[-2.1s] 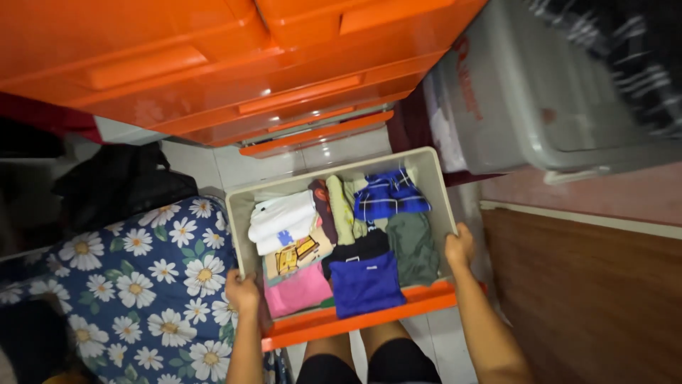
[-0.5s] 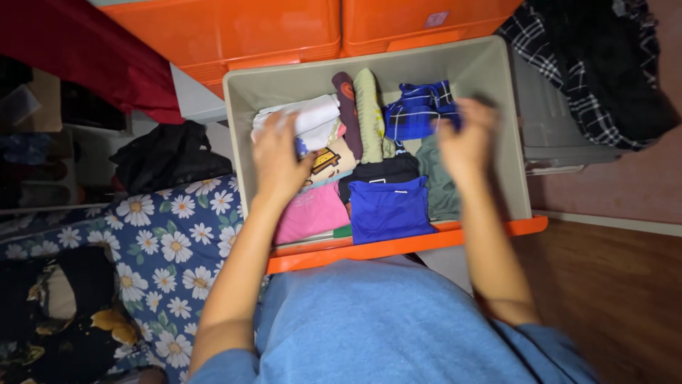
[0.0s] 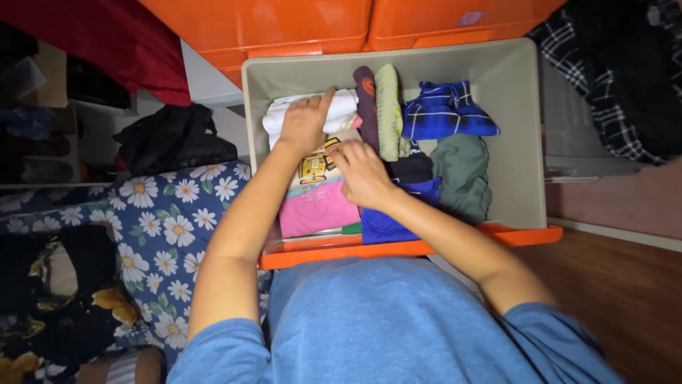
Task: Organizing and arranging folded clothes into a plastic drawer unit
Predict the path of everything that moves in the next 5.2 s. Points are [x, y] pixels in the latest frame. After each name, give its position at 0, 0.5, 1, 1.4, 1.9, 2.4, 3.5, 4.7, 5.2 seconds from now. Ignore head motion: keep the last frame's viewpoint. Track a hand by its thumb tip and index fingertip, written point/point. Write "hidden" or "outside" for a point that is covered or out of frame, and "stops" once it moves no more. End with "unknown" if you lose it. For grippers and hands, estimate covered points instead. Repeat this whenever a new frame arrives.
plain white folded shirt: [309, 106] [316, 85] [301, 73] stops
white folded shirt with blue and pink print: [328, 124] [326, 99] [302, 89] stops
cream folded shirt with cartoon print: [319, 162] [324, 112] [310, 100] stops
light blue folded shirt: hidden [304, 133] [306, 130] [305, 113] stops
pink folded shirt: [318, 210] [318, 210] [318, 210] [315, 182] [315, 169] [294, 135] [309, 126] stops
rust red folded shirt: hidden [331, 167] hidden hidden hidden [304, 156] [312, 150] [309, 134] [309, 134]
purple and light green folded garments: [378, 111] [378, 111] [378, 111] [378, 111] [378, 111] [378, 111] [394, 94] [303, 165] [312, 164]
black folded shirt with blue lettering: [410, 169] [410, 169] [410, 169] [410, 169] [410, 169] [410, 169] [410, 169] [410, 169] [388, 151]
left hand: [322, 134]/[331, 89] [308, 109]/[319, 74] [316, 164]/[318, 154] [312, 159]/[327, 143] [310, 163]/[325, 145] [324, 179]/[329, 170] [335, 154]/[339, 159] [333, 189]/[334, 183] [330, 192]/[330, 183]
right hand: [347, 178]/[336, 150] [325, 142]/[324, 121] [326, 181]/[325, 173] [331, 198]/[316, 185] [327, 187]/[312, 170] [321, 157]/[303, 131] [404, 115]/[401, 58] [315, 164]/[291, 148] [388, 195]/[382, 142]

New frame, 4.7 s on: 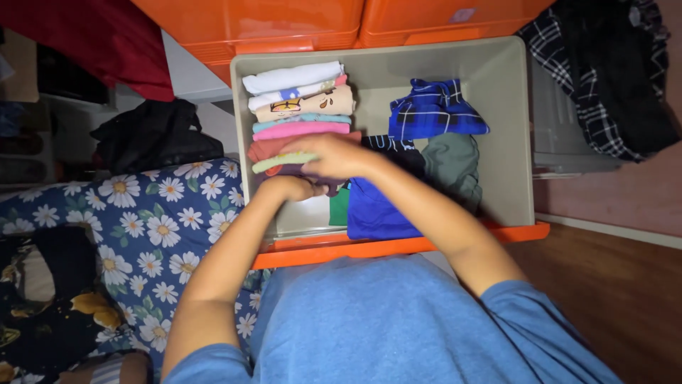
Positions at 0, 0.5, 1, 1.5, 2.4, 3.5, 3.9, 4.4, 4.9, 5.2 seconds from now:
purple and light green folded garments: [296, 171] [306, 168] [307, 169] [306, 168] [305, 169] [304, 156] stops
black folded shirt with blue lettering: [394, 153] [385, 156] [384, 156] [385, 156] [416, 127] [312, 217] [295, 184] [300, 181] stops
royal blue folded shirt: [380, 210] [380, 210] [380, 210] [380, 210] [380, 210] [380, 210] [380, 210] [389, 198] [386, 175] [376, 182]
left hand: [327, 192]/[327, 186] [323, 195]/[324, 186] [322, 195]/[323, 184] [318, 194]/[327, 183] [326, 183]/[330, 187] [305, 203]/[317, 209] [338, 196]/[331, 183] [340, 184]/[333, 172] [335, 189]/[337, 176] [328, 189]/[343, 184]
right hand: [309, 169]/[284, 153] [382, 199]/[376, 145] [386, 194]/[384, 156] [389, 151]/[377, 129] [450, 118]/[436, 88] [303, 188]/[288, 181] [314, 177]/[297, 164] [378, 241]/[359, 187] [373, 208]/[367, 166] [367, 241]/[355, 181]

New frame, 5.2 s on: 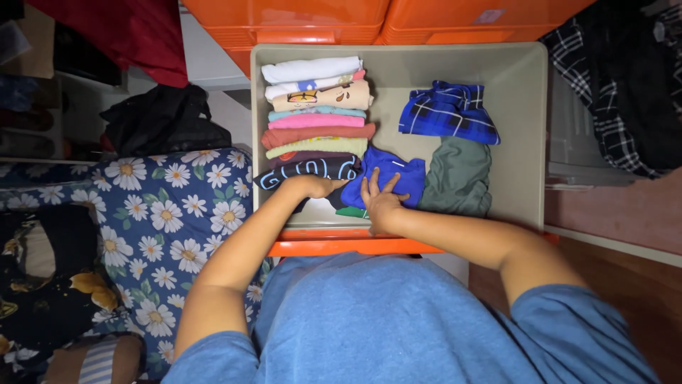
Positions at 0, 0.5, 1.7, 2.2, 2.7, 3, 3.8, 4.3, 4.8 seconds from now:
black folded shirt with blue lettering: [309, 173] [307, 173] [308, 166] [308, 166] [309, 167] [360, 185] stops
royal blue folded shirt: [386, 179] [386, 175] [301, 205] [330, 198] [385, 185] [451, 170] stops
green folded shirt with white slogan: [354, 210] [354, 210] [324, 223] [332, 214] [325, 207] [364, 215] stops
blue plaid folded shorts: [449, 113] [449, 113] [449, 113] [449, 113] [449, 113] [450, 112] [461, 119] [413, 116] [411, 118]
gray-green folded shorts: [458, 177] [458, 177] [458, 177] [458, 177] [458, 177] [458, 177] [458, 177] [458, 177] [474, 176]
left hand: [336, 186]/[351, 181] [339, 186]/[348, 180] [327, 195]/[339, 186] [320, 177]/[318, 172] [355, 152]/[357, 143] [385, 136]/[388, 124] [440, 109]/[460, 66] [411, 86]/[429, 58] [411, 140]/[417, 110]
right hand: [372, 239]/[364, 178] [377, 199]/[364, 173] [327, 226]/[293, 198] [306, 201]/[305, 190] [331, 214]/[313, 200] [430, 124]/[441, 91] [471, 134]/[462, 104] [403, 124]/[400, 111] [464, 130]/[466, 107]

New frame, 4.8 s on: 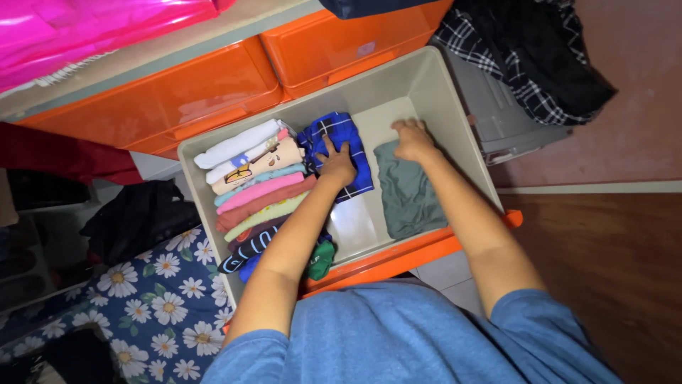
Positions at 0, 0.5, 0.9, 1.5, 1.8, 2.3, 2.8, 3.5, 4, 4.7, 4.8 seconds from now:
beige plastic drawer with orange front: [336, 183] [336, 183] [336, 183] [336, 183] [336, 183] [336, 183] [336, 183] [336, 183] [338, 190] [345, 208] [345, 219]
blue plaid folded shorts: [337, 155] [337, 184] stops
gray-green folded shorts: [409, 190] [404, 162] [407, 164] [367, 152] [378, 152] [370, 178] [357, 146] [338, 157] [322, 180] stops
left hand: [351, 170]/[347, 141] [390, 172]/[384, 158] [401, 159]/[413, 134] [357, 119]/[366, 116] [358, 124]/[368, 126] [369, 165]/[377, 142] [350, 118]/[333, 90] [346, 164]/[348, 139] [210, 189]/[188, 169] [224, 240]/[213, 236] [228, 250]/[216, 243]
right hand: [395, 144]/[389, 124] [401, 147]/[395, 122] [430, 162]/[414, 134] [357, 191]/[383, 128] [390, 150]/[394, 124] [404, 155]/[403, 86] [393, 133]/[387, 128] [363, 178]/[373, 167] [431, 106]/[433, 90] [460, 149]/[461, 128] [455, 161]/[459, 140]

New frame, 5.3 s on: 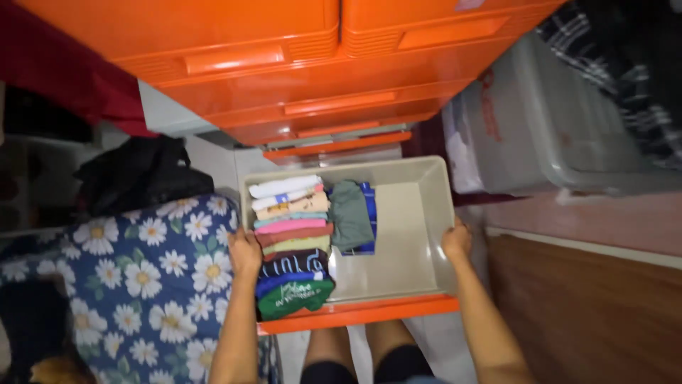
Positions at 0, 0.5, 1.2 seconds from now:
beige plastic drawer with orange front: [352, 241] [356, 216] [356, 198]
left hand: [249, 229]/[242, 222] [263, 206]/[262, 203] [257, 194]/[256, 190]
right hand: [452, 227]/[453, 216] [451, 204]/[452, 189] [449, 173]/[452, 159]

